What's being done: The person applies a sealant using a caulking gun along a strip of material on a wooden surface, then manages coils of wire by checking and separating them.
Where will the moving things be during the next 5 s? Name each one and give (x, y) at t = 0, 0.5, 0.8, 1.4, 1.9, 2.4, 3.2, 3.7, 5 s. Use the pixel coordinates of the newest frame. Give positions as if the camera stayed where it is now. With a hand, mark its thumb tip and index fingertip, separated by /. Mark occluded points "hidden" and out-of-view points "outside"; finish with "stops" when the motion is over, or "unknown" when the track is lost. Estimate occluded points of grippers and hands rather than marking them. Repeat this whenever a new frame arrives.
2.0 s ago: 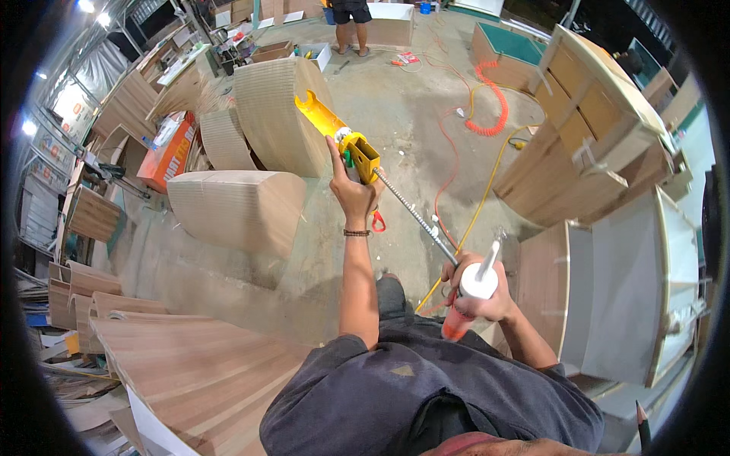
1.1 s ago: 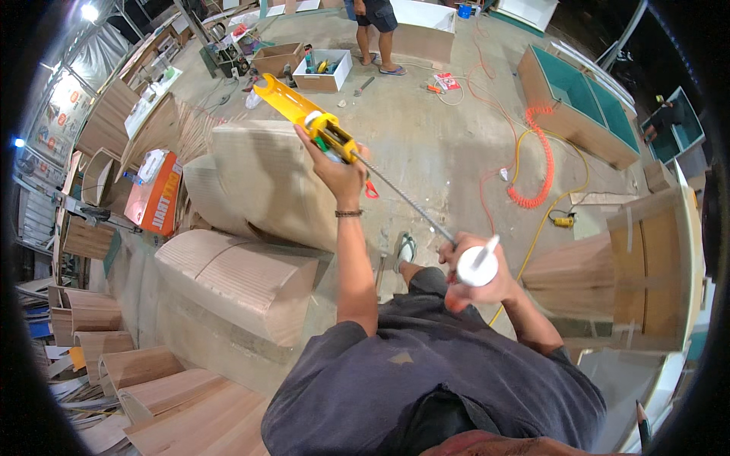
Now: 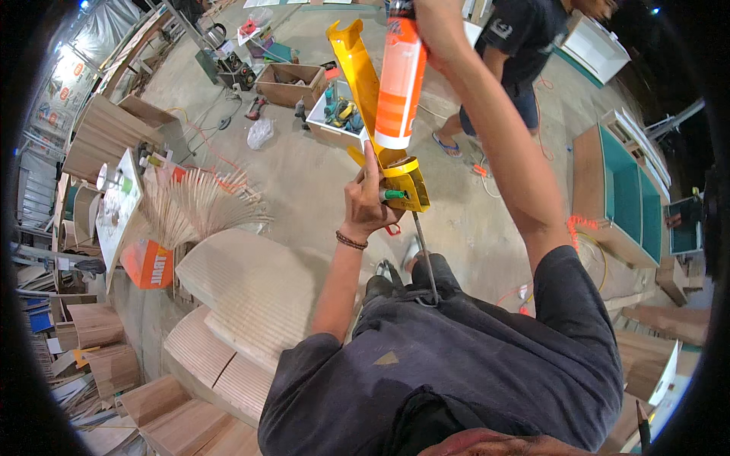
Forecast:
yellow caulking gun: (397, 171) (426, 36) (431, 8) outside outside outside outside outside (187, 1)
orange and white sealant tube: (399, 82) outside outside outside outside outside outside outside (181, 2)
small glue bottle with green cap: (391, 195) (419, 43) (427, 19) outside outside outside outside outside (178, 5)
left hand: (413, 189)/(367, 139) (426, 49)/(403, 9) (431, 26)/outside outside outside outside outside outside outside/(179, 5)

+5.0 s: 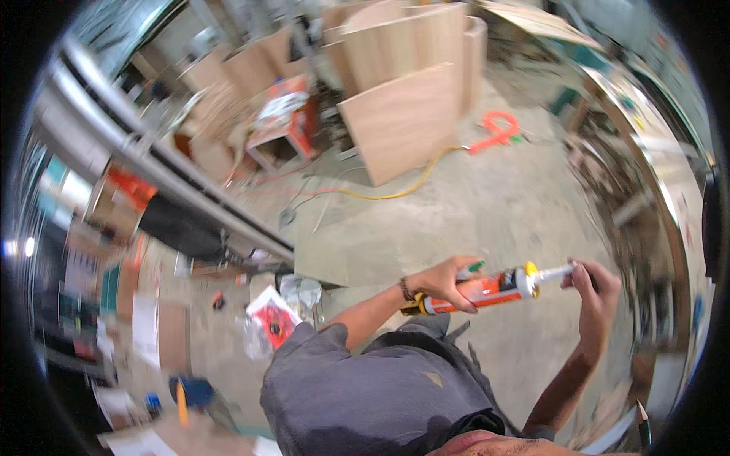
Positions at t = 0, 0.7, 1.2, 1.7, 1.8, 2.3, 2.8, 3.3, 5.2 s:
yellow caulking gun: (417, 306) (495, 146) (522, 79) (521, 48) (519, 41) (520, 29) (527, 24) (527, 9) (554, 25)
orange and white sealant tube: (481, 292) (519, 135) (534, 76) (527, 47) (525, 40) (525, 31) (536, 28) (520, 0) (543, 27)
small glue bottle with green cap: (470, 270) (502, 125) (521, 70) (517, 43) (517, 36) (518, 27) (528, 24) outside (517, 17)
left hand: (471, 313)/(477, 277) (521, 142)/(511, 133) (537, 82)/(523, 73) (529, 49)/(521, 46) (527, 41)/(523, 41) (526, 30)/(521, 30) (537, 28)/(530, 26) outside/(519, 0) (537, 32)/(539, 28)
right hand: (577, 266)/(568, 263) (561, 87)/(556, 88) (561, 50)/(560, 51) (552, 24)/(551, 25) (549, 19)/(547, 20) (538, 10)/(537, 13) (551, 17)/(552, 17) (540, 32)/(538, 25) (553, 23)/(552, 27)

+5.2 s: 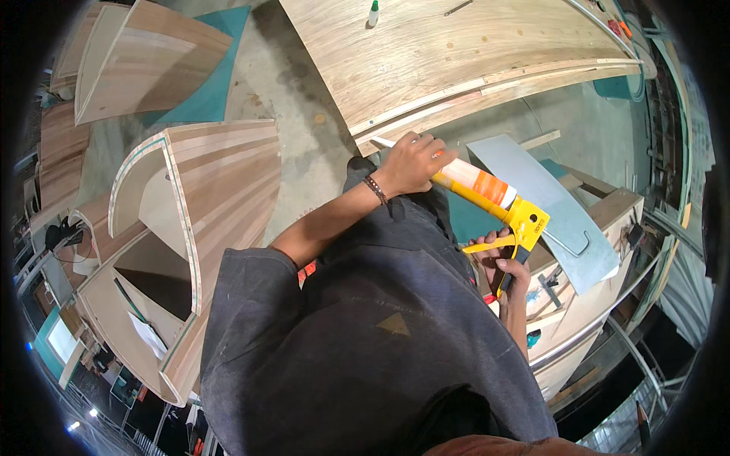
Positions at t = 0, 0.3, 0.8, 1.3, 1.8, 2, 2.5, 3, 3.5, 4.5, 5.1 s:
yellow caulking gun: (522, 219) (517, 211) (518, 206) (519, 205) (523, 203) (524, 201) (534, 202) (575, 191) (587, 170) (614, 154) (630, 132)
orange and white sealant tube: (468, 179) (459, 169) (460, 166) (461, 164) (465, 162) (466, 162) (479, 161) (529, 145) (540, 131) (576, 118) (597, 104)
left hand: (430, 172)/(453, 154) (424, 162)/(438, 146) (426, 161)/(438, 144) (429, 159)/(440, 141) (433, 157)/(444, 140) (434, 156)/(444, 140) (447, 153)/(459, 137) (501, 138)/(516, 125) (511, 127)/(523, 115) (549, 113)/(562, 102) (576, 104)/(583, 92)
right hand: (501, 265)/(501, 232) (492, 258)/(492, 228) (497, 257)/(497, 231) (498, 253)/(497, 232) (504, 250)/(503, 229) (505, 249)/(504, 230) (516, 248)/(513, 218) (559, 229)/(554, 202) (578, 208)/(571, 189) (609, 189)/(601, 162) (632, 160)/(624, 148)

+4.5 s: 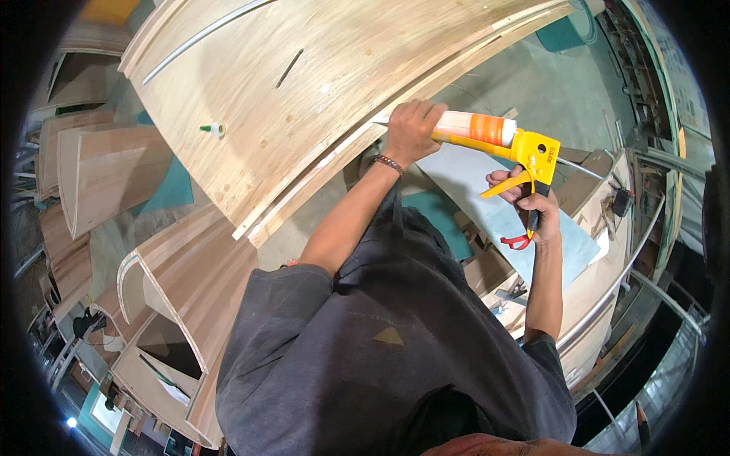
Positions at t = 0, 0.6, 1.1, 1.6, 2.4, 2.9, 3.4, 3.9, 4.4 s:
yellow caulking gun: (533, 150) (563, 102) (565, 84) (595, 78) (594, 60) (595, 53) (611, 51) (608, 49) (614, 45)
orange and white sealant tube: (463, 125) (503, 85) (508, 72) (545, 60) (551, 46) (556, 41) (579, 37) (575, 32) (583, 28)
left hand: (436, 128)/(443, 111) (480, 96)/(482, 77) (483, 93)/(488, 66) (525, 68)/(529, 54) (532, 58)/(535, 38) (538, 50)/(541, 34) (559, 42)/(562, 29) (558, 41)/(561, 25) (569, 35)/(571, 21)
right hand: (526, 205)/(512, 170) (570, 142)/(557, 129) (576, 120)/(564, 110) (604, 112)/(586, 93) (604, 85)/(596, 79) (610, 78)/(593, 66) (621, 74)/(610, 64) (617, 69)/(609, 65) (625, 67)/(611, 54)

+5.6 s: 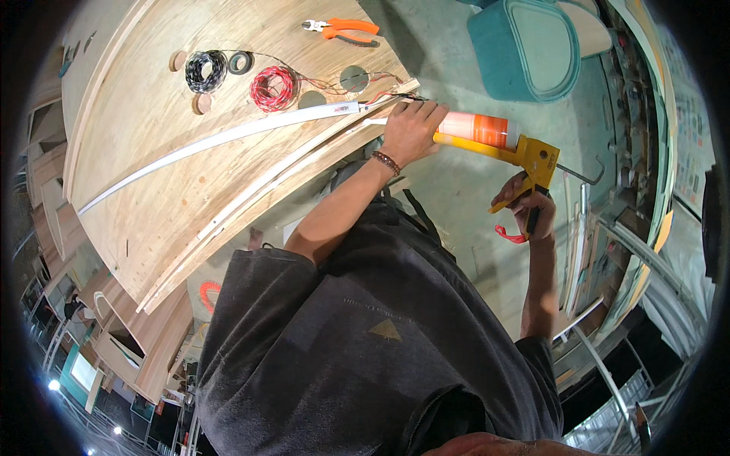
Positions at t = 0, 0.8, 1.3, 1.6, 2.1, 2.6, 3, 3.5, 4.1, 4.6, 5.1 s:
yellow caulking gun: (534, 158) (546, 166) (573, 164) (584, 198) outside outside outside stops
orange and white sealant tube: (460, 125) (478, 125) (504, 148) (516, 157) outside outside (260, 2) stops
long white LED strip channel: (222, 137) (222, 137) (222, 137) (222, 137) (185, 155) (200, 138) (207, 145) (208, 175) (231, 215) (234, 207) (233, 207)
left hand: (438, 137)/(445, 110) (454, 128)/(460, 101) (470, 154)/(474, 128) (479, 128)/(494, 128) (236, 147)/(215, 147) (168, 162)/(167, 144) (159, 169)/(162, 156) (162, 211)/(159, 193) (225, 236)/(220, 224) (230, 225)/(223, 215) (226, 228)/(220, 217)
right hand: (527, 203)/(517, 186) (532, 222)/(523, 173) (624, 176)/(546, 174) (578, 145)/(520, 167) outside (280, 11)/outside (353, 120)/(346, 104) (404, 117)/(395, 99) (439, 97)/(430, 85) (436, 98)/(427, 87) (430, 100)/(421, 88)

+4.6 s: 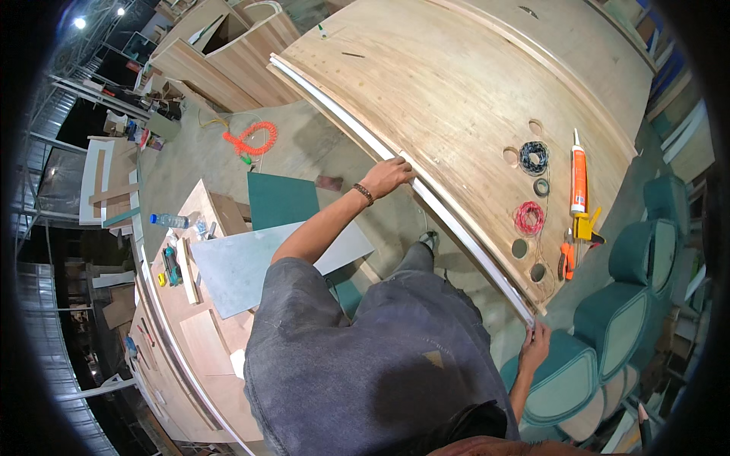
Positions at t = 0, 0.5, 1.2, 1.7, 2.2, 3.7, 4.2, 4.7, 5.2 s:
long white LED strip channel: (413, 180) (412, 179) (435, 210) (434, 209) (434, 207) (438, 207) (440, 207) (442, 211) (427, 186)
left hand: (406, 181)/(414, 173) (402, 176)/(411, 170) (397, 177)/(409, 171) (392, 172)/(404, 166) (382, 180)/(402, 169) (396, 182)/(402, 173) (405, 194)/(412, 180) (408, 201)/(416, 183) (400, 199)/(406, 180)
right hand: (530, 329)/(536, 321) (529, 326)/(536, 317) (524, 323)/(532, 316) (518, 317)/(526, 312) (520, 317)/(527, 311) (518, 317)/(524, 313) (515, 319)/(520, 315) (511, 317)/(523, 312) (509, 307)/(523, 295)

